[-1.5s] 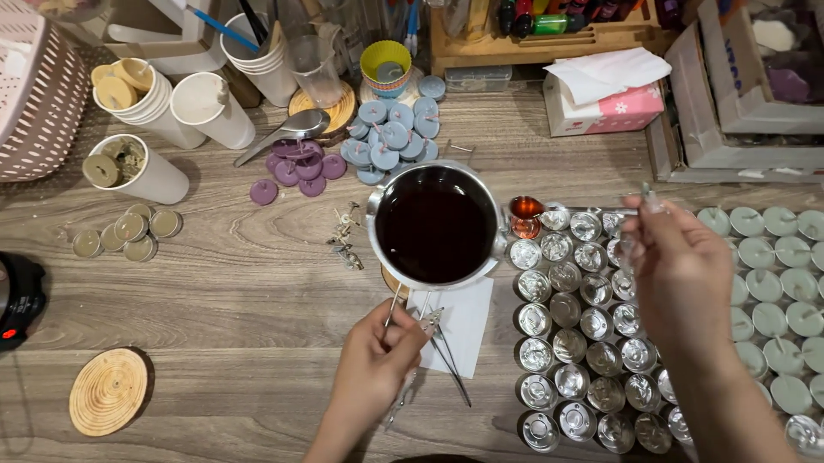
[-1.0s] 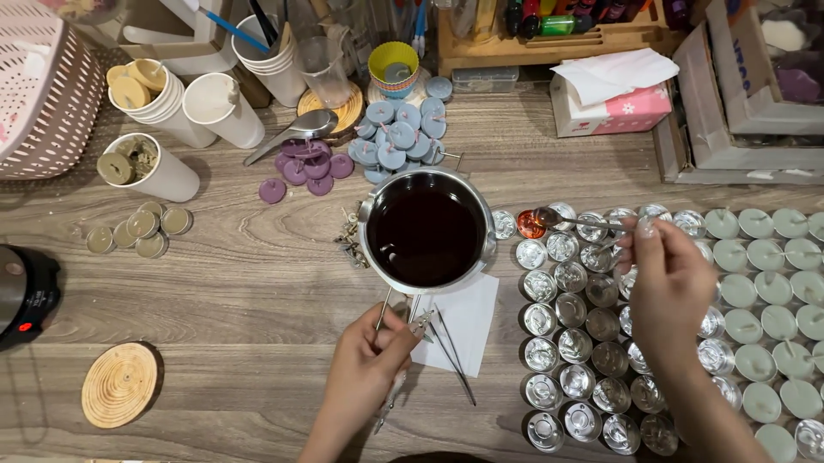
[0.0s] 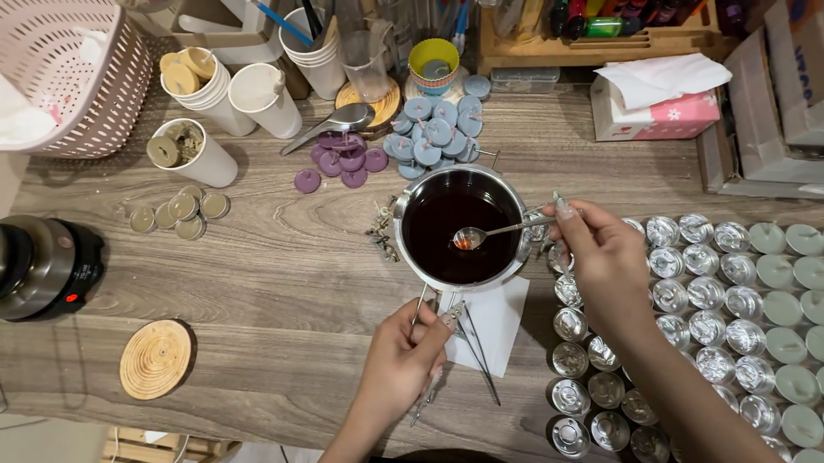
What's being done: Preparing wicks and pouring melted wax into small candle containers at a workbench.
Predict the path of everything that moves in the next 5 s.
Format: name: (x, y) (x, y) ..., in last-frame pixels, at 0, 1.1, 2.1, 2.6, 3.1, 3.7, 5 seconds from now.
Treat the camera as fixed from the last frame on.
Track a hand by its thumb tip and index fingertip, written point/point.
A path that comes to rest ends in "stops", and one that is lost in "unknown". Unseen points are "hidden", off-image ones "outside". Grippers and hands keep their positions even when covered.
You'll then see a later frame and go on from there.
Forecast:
steel wax melting pot: (460, 226) (461, 221) (460, 217) (489, 205) (488, 197) (465, 189) (500, 199)
small long-handled metal spoon: (510, 229) (579, 202) (631, 211) (550, 220) (562, 208) (626, 228) (554, 214)
left hand: (447, 319)/(441, 338) (459, 314)/(452, 332) (450, 313)/(443, 327) (476, 305)/(473, 319) (478, 293)/(476, 309) (460, 289)/(455, 303) (484, 300)/(481, 314)
right hand: (562, 211)/(545, 211) (652, 194)/(634, 196) (712, 215)/(683, 217) (604, 214)/(583, 211) (634, 204)/(613, 204) (699, 232)/(678, 228) (617, 204)/(596, 204)

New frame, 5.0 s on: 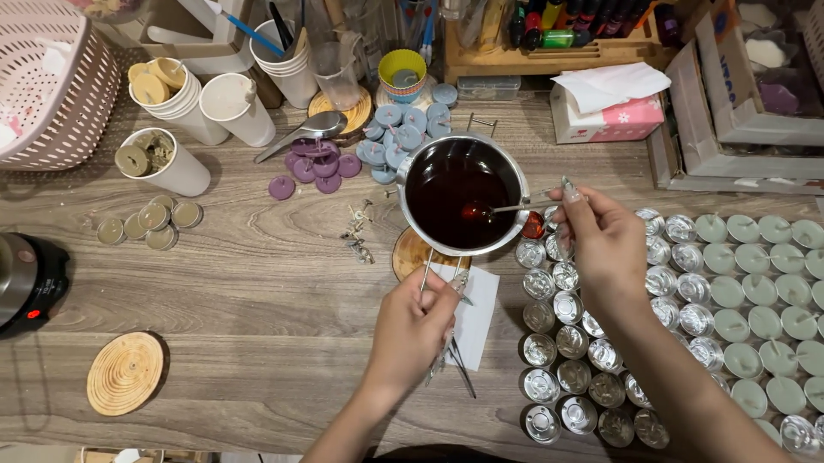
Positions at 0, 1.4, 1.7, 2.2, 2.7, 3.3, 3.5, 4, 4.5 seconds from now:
steel wax melting pot: (463, 194) (435, 197) (434, 201) (435, 208) (416, 219) (285, 218) (230, 239) (228, 254) (219, 256)
small long-handled metal spoon: (515, 207) (582, 224) (591, 211) (459, 230) (434, 255) (321, 246) (269, 259) (265, 273) (256, 276)
dark metal tweezers: (461, 364) (461, 364) (461, 364) (461, 364) (461, 364) (448, 324) (442, 327) (426, 276) (382, 201)
white paper sheet: (466, 316) (466, 316) (466, 316) (466, 316) (466, 316) (466, 316) (466, 316) (430, 309) (437, 306)
left hand: (455, 289)/(453, 303) (432, 291)/(428, 306) (431, 294)/(427, 307) (428, 301)/(424, 314) (408, 307)/(402, 321) (304, 330)/(304, 346) (261, 344)/(260, 360) (250, 346)/(247, 367) (243, 347)/(243, 366)
right hand: (569, 193)/(551, 196) (623, 233)/(616, 227) (648, 218)/(627, 218) (485, 248)/(473, 231) (468, 342)/(491, 312) (455, 354)/(462, 312) (454, 350)/(457, 315) (434, 301)/(444, 283) (397, 207)/(403, 195)

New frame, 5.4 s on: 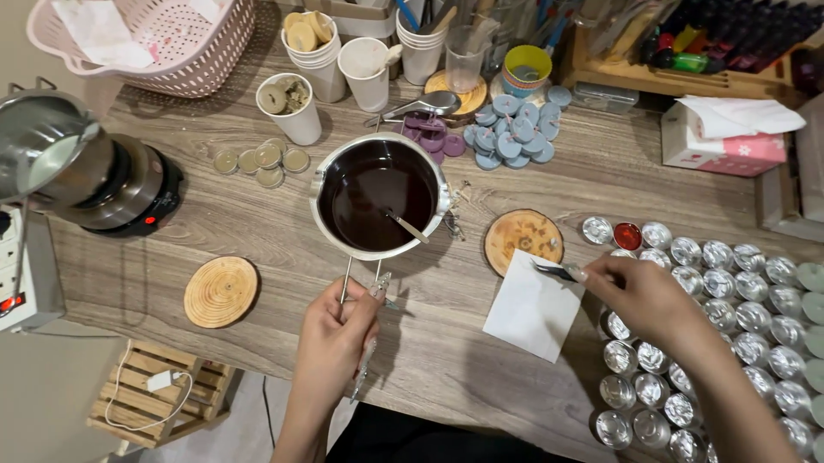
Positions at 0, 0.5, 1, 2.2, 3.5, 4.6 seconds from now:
steel wax melting pot: (379, 195) (404, 197) (412, 200) (415, 193) (435, 190) (449, 195)
small long-handled metal spoon: (407, 226) (431, 231) (436, 232) (440, 225) (459, 225) (470, 230)
dark metal tweezers: (558, 273) (608, 256) (583, 245) (591, 260) (665, 253) (516, 246)
candle wick with metal base: (554, 243) (554, 243) (554, 239) (555, 246) (628, 237) (631, 243)
left hand: (378, 292)/(374, 311) (397, 296)/(390, 314) (401, 296)/(396, 317) (404, 292)/(398, 309) (418, 290)/(410, 308) (428, 297)/(422, 310)
right hand: (584, 277)/(588, 272) (623, 273)/(627, 252) (602, 262)/(601, 244) (606, 276)/(607, 255) (692, 276)/(689, 253) (534, 278)/(542, 239)

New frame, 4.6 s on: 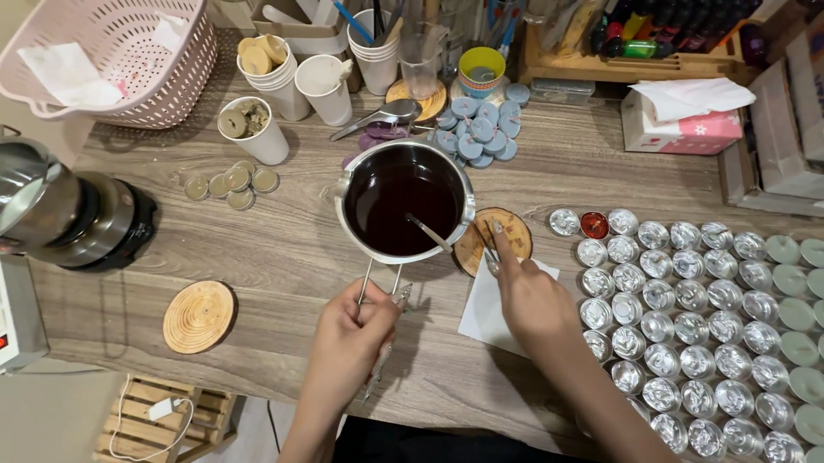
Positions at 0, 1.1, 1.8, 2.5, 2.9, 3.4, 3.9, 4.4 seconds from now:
steel wax melting pot: (404, 201) (519, 211) (553, 214) (561, 203) (541, 198) (502, 189) (499, 187) (521, 188)
small long-handled metal spoon: (429, 233) (569, 231) (594, 215) (598, 221) (623, 206) (639, 212) (635, 209) (596, 191)
dark metal tweezers: (487, 243) (519, 274) stops
left hand: (395, 302)/(389, 316) (483, 316)/(474, 326) (521, 311)/(510, 322) (532, 297)/(523, 312) (515, 291)/(508, 305) (485, 282)/(477, 295) (481, 283)/(475, 297) (502, 284)/(492, 298)
right hand: (503, 272)/(508, 233) (610, 239)/(607, 223) (648, 197)/(632, 196) (662, 212)/(645, 212) (691, 198)/(676, 202) (698, 201)/(682, 205) (675, 208)/(665, 208) (661, 176)/(641, 177)

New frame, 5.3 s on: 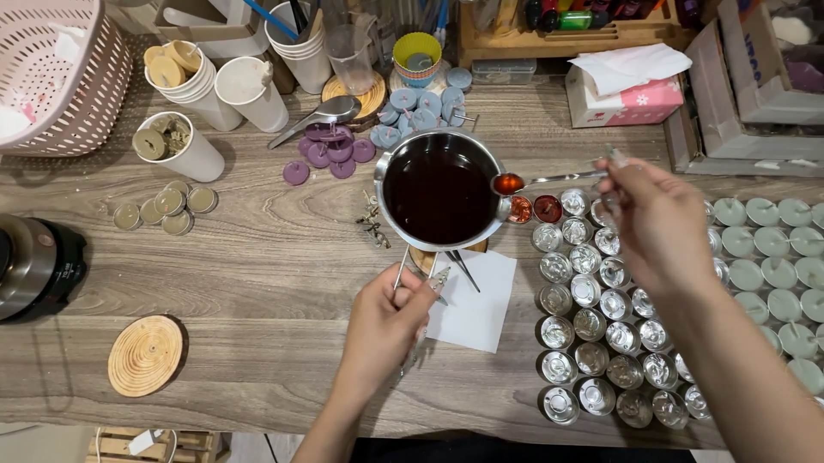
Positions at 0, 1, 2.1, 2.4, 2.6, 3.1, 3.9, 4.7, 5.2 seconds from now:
steel wax melting pot: (440, 189) (433, 189) (476, 186) (464, 186) (447, 184) (426, 180) (459, 184) (447, 185) (432, 185)
small long-handled metal spoon: (554, 177) (579, 195) (531, 183) (553, 171) (577, 169) (573, 200) (519, 186) (564, 163) (576, 198)
left hand: (433, 287)/(426, 304) (423, 286)/(416, 305) (461, 284)/(453, 299) (452, 283)/(445, 296) (439, 279)/(432, 294) (422, 277)/(415, 293) (449, 285)/(440, 298) (440, 283)/(433, 300) (428, 285)/(421, 302)
right hand: (616, 163)/(602, 168) (628, 189)/(614, 189) (594, 170)/(582, 172) (618, 157)/(607, 161) (641, 159)/(626, 163) (609, 199)/(604, 192) (572, 164)/(556, 168) (632, 150)/(616, 153) (627, 184)/(612, 189)

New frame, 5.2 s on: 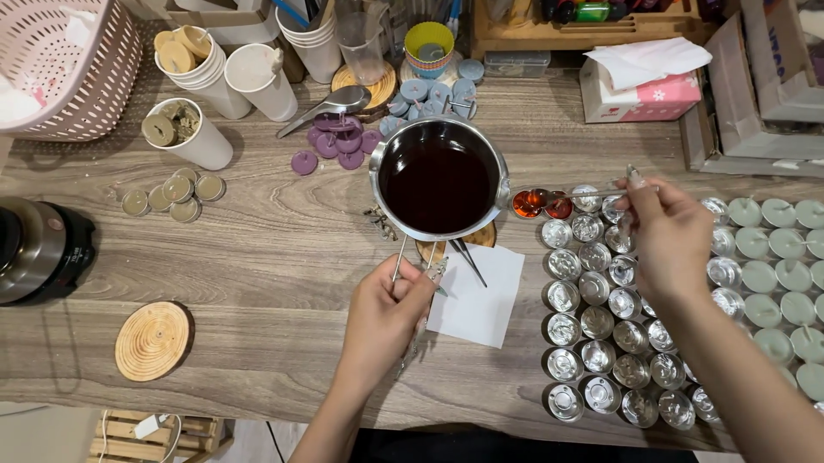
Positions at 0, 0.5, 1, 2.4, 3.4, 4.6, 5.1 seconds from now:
steel wax melting pot: (438, 177) (439, 178) (458, 179) (433, 167) (460, 178) (529, 186) (492, 175)
small long-handled metal spoon: (583, 194) (591, 180) (522, 182) (582, 191) (543, 186) (609, 184) (650, 193)
left hand: (431, 278)/(423, 294) (432, 276)/(424, 295) (446, 281)/(439, 294) (428, 267)/(419, 279) (445, 280)/(437, 290) (494, 288)/(485, 299) (469, 277)/(459, 291)
right hand: (636, 181)/(620, 186) (645, 171)/(628, 174) (570, 164)/(556, 164) (639, 180)/(626, 181) (604, 175)/(592, 168) (690, 178)/(672, 178) (724, 186)/(706, 189)

